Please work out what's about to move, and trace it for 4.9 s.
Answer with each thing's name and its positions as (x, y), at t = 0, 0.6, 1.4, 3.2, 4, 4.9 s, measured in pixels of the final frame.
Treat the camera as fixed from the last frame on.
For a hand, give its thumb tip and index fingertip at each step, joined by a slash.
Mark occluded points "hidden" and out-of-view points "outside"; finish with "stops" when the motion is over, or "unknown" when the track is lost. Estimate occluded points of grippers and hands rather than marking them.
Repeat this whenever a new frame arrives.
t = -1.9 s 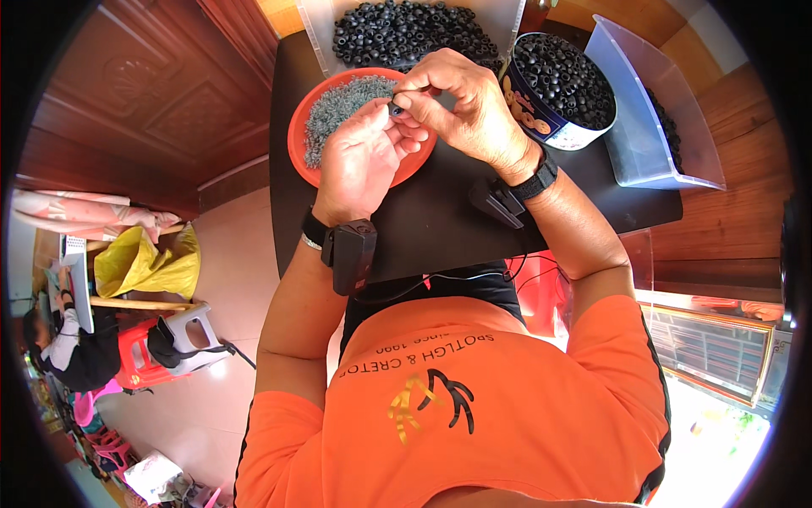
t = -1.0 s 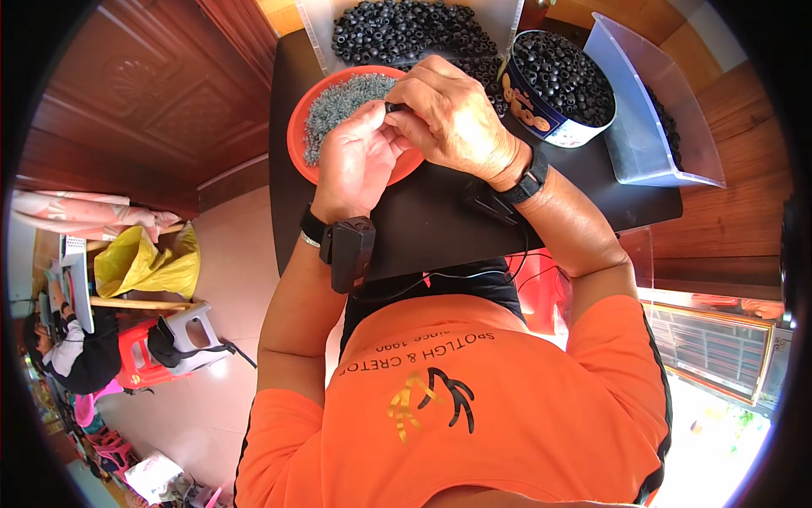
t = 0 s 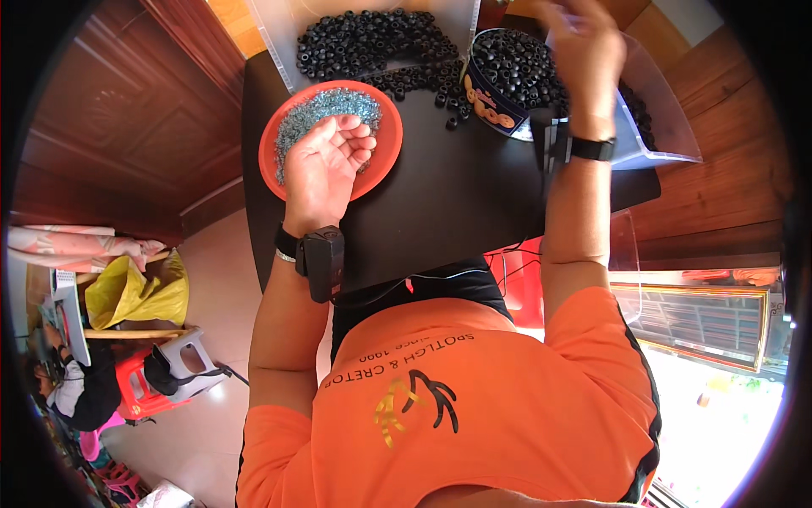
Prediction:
black plastic ring: hidden hidden (354, 115) (304, 109) (356, 119) (350, 117)
left hand: (326, 121)/(349, 123) (327, 120)/(347, 125) (335, 120)/(353, 119) (288, 112)/(310, 109) (338, 120)/(355, 121) (332, 117)/(348, 122)
right hand: (536, 7)/outside (403, 87)/(398, 77) (361, 124)/(348, 102) (358, 121)/(353, 119) (369, 108)/(360, 102) (364, 114)/(351, 106)

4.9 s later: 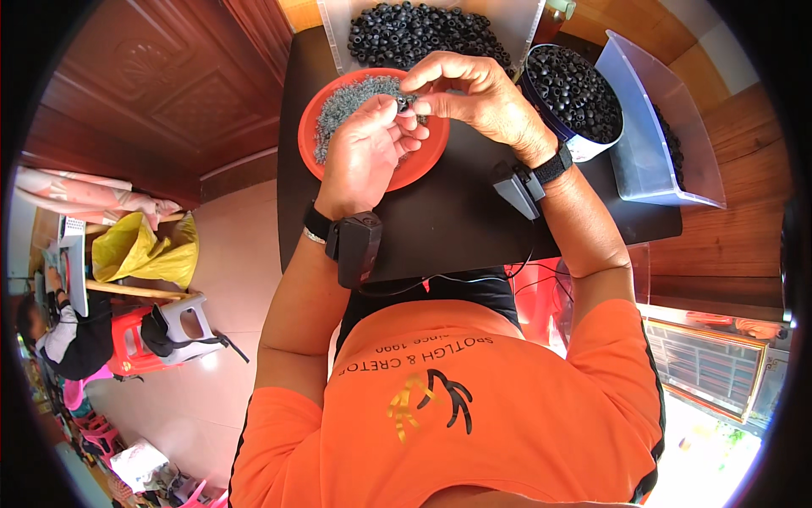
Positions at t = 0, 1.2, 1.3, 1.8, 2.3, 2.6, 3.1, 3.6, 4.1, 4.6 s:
black plastic ring: (402, 105) (378, 94) (376, 93) (379, 93) (388, 98) (394, 101) (397, 104) (400, 108) (393, 106) (391, 108)
small translucent blue-grey insert: (403, 103) (378, 94) (376, 93) (379, 93) (388, 97) (394, 100) hidden hidden hidden hidden
black plastic cap: hidden hidden hidden hidden (407, 85) (411, 82) (404, 96) (400, 100) (396, 102) (394, 105)
left hand: (384, 102)/(399, 110) (364, 92)/(378, 98) (360, 91)/(374, 96) (363, 91)/(376, 95) (365, 95)/(394, 97) (373, 98)/(397, 104) unknown
right hand: (418, 105)/(407, 94) (427, 95)/(415, 86) (431, 104)/(420, 96) (420, 121)/(420, 117) (414, 86)/(400, 78) (421, 83)/(406, 74) (417, 98)/(398, 87) (413, 109)/(395, 92) (398, 120)/(389, 91) (393, 117)/(391, 97)

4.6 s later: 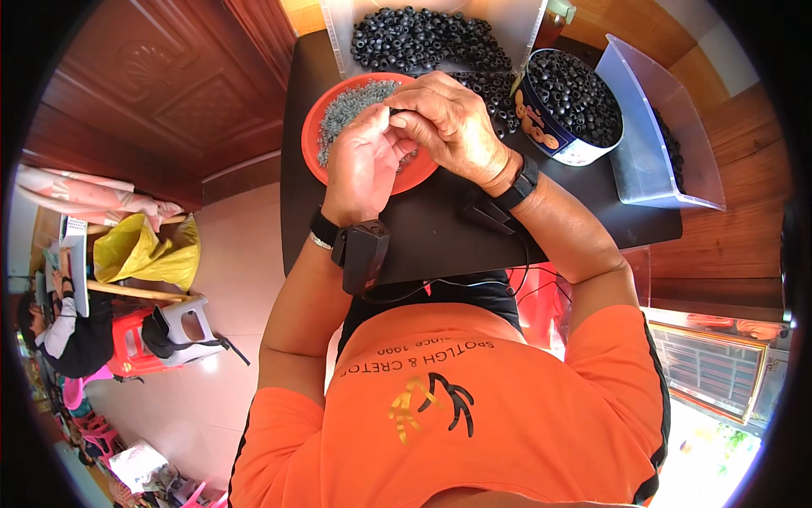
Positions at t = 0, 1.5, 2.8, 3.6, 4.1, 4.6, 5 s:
black plastic ring: hidden hidden (412, 109) (372, 95) (367, 96) (367, 96) (383, 99)
left hand: (379, 107)/(405, 99) (374, 104)/(395, 110) (396, 108)/(415, 106) (356, 96)/(372, 99) (353, 95)/(371, 99) (352, 97)/(370, 100) (367, 98)/(381, 98)
right hand: (397, 122)/(394, 102) (491, 99)/(487, 96) (420, 119)/(410, 104) (414, 143)/(410, 139) (415, 137)/(409, 131) (413, 141)/(409, 134) (405, 95)/(393, 90)

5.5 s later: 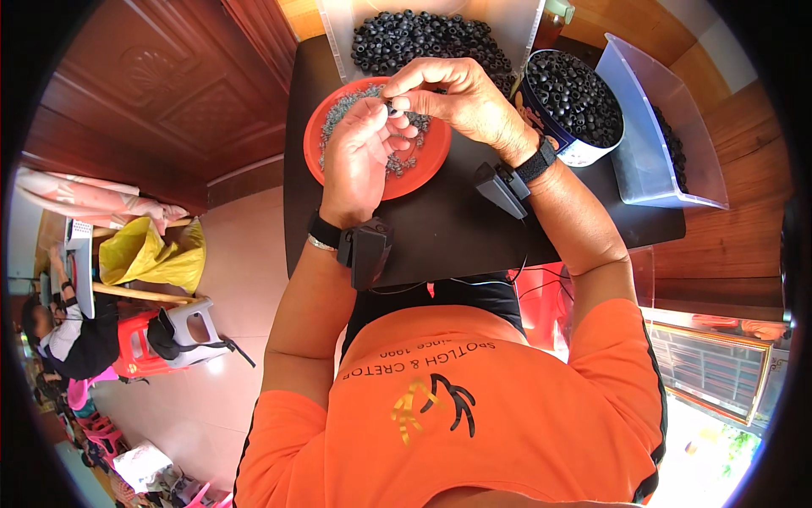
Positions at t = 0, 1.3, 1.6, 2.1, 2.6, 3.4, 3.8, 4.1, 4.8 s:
black plastic cap: hidden hidden hidden hidden (436, 83) (398, 89) (391, 100) (388, 103) (385, 102)
right hand: (400, 101)/(388, 98) (451, 95)/(450, 90) (472, 92)/(463, 88) (455, 81)/(447, 80) (447, 81)/(444, 76) (407, 88)/(394, 84) (400, 100)/(387, 96) (400, 106)/(384, 94) (390, 121)/(383, 93)

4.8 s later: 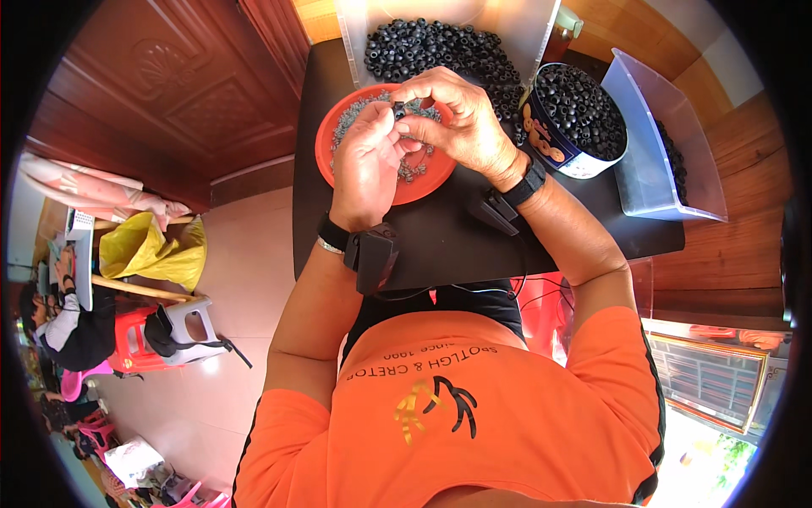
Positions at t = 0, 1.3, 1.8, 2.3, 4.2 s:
left hand: (382, 107)/(397, 106) (384, 110)/(405, 104) (385, 111)/(410, 98) (364, 110)/(394, 98) (414, 124)/(434, 124)
right hand: (404, 127)/(398, 99) (401, 131)/(399, 103) (400, 131)/(400, 109) (399, 111)/(406, 90) (435, 133)/(426, 100)

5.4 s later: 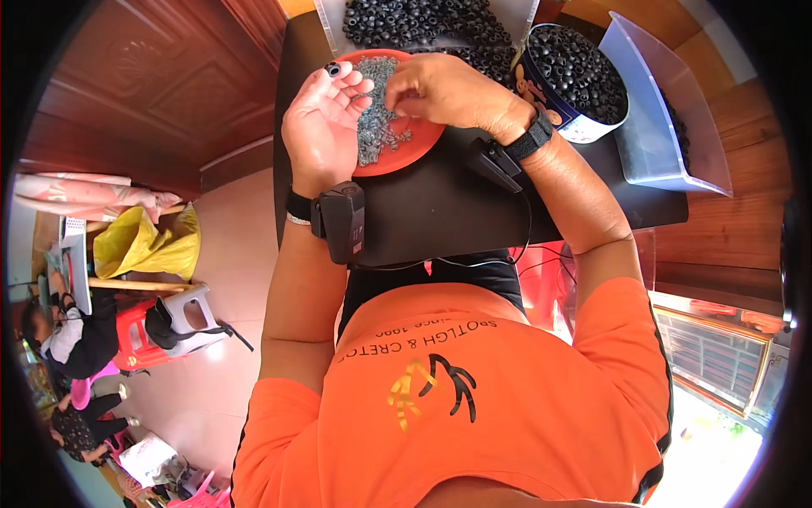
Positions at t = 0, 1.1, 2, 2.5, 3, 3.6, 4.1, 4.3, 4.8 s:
black plastic ring: (334, 69) (344, 70) (349, 71) (348, 70) (351, 71) (355, 73) (392, 84) (393, 85) (376, 78)
small translucent blue-grey insert: hidden hidden hidden hidden hidden (397, 76) (390, 74) (391, 79) (376, 77)
right hand: (404, 109)/(395, 104) (418, 98)/(415, 95) (412, 106)/(408, 100) (413, 91)/(412, 87) (415, 117)/(413, 110) (404, 78)/(390, 75) (401, 73)/(387, 69) (401, 79)/(388, 73) (440, 38)/(428, 24)

